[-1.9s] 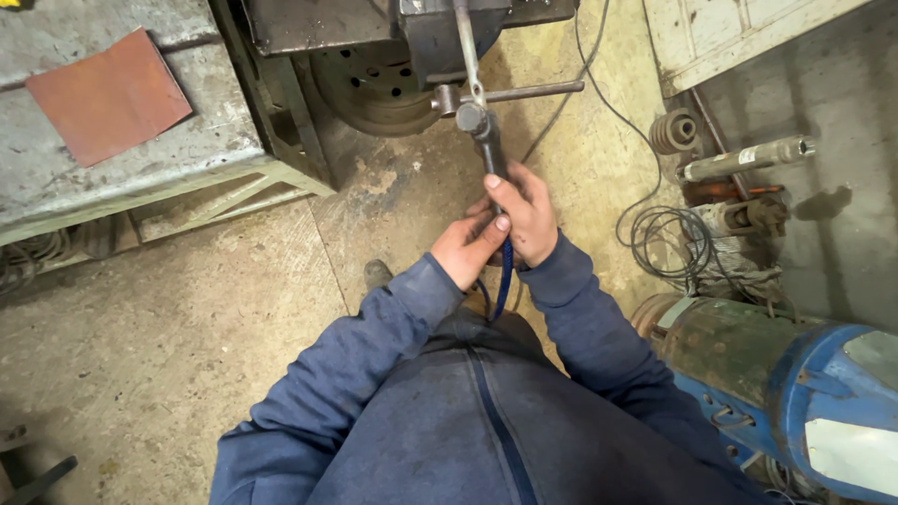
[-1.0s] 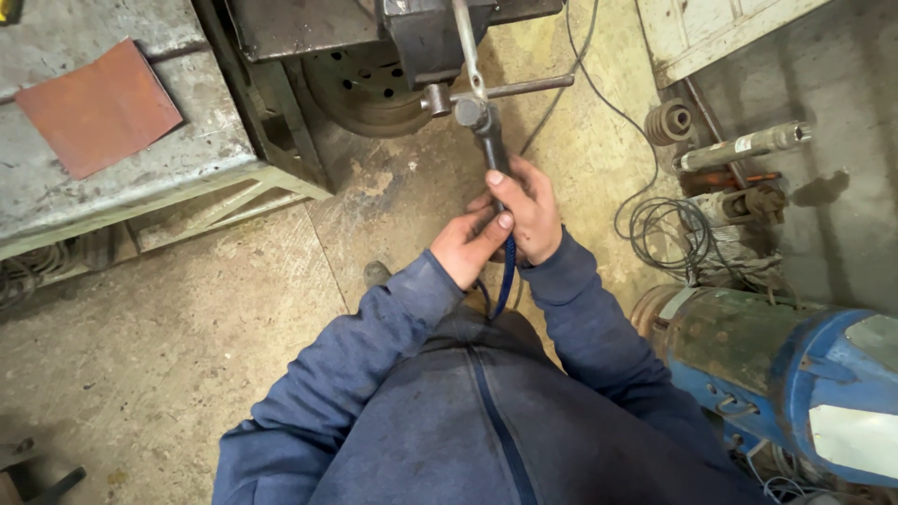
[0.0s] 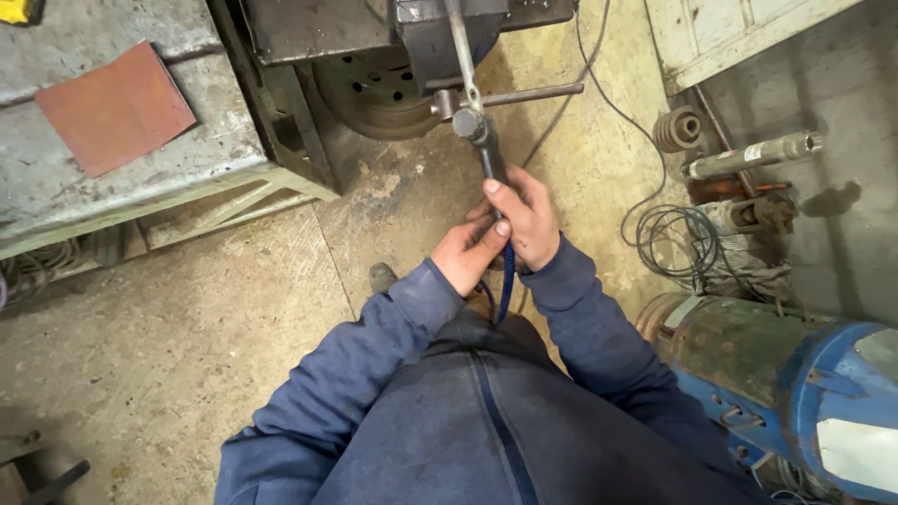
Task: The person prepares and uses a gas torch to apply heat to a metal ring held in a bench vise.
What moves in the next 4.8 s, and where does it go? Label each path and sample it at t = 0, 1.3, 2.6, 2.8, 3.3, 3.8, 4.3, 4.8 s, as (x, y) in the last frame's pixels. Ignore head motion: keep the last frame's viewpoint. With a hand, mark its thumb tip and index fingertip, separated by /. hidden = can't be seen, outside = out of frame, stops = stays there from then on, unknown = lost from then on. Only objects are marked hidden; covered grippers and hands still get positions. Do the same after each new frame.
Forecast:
gas torch with black handle and blue hose: (478, 132) (483, 134) (495, 128) (491, 131) (479, 134) (483, 131) (495, 127) (496, 126)
right hand: (493, 186)/(483, 189) (496, 186)/(486, 186) (507, 181)/(491, 171) (505, 184)/(490, 181) (495, 185)/(486, 189) (499, 184)/(489, 189) (508, 179)/(494, 176) (508, 177)/(494, 172)

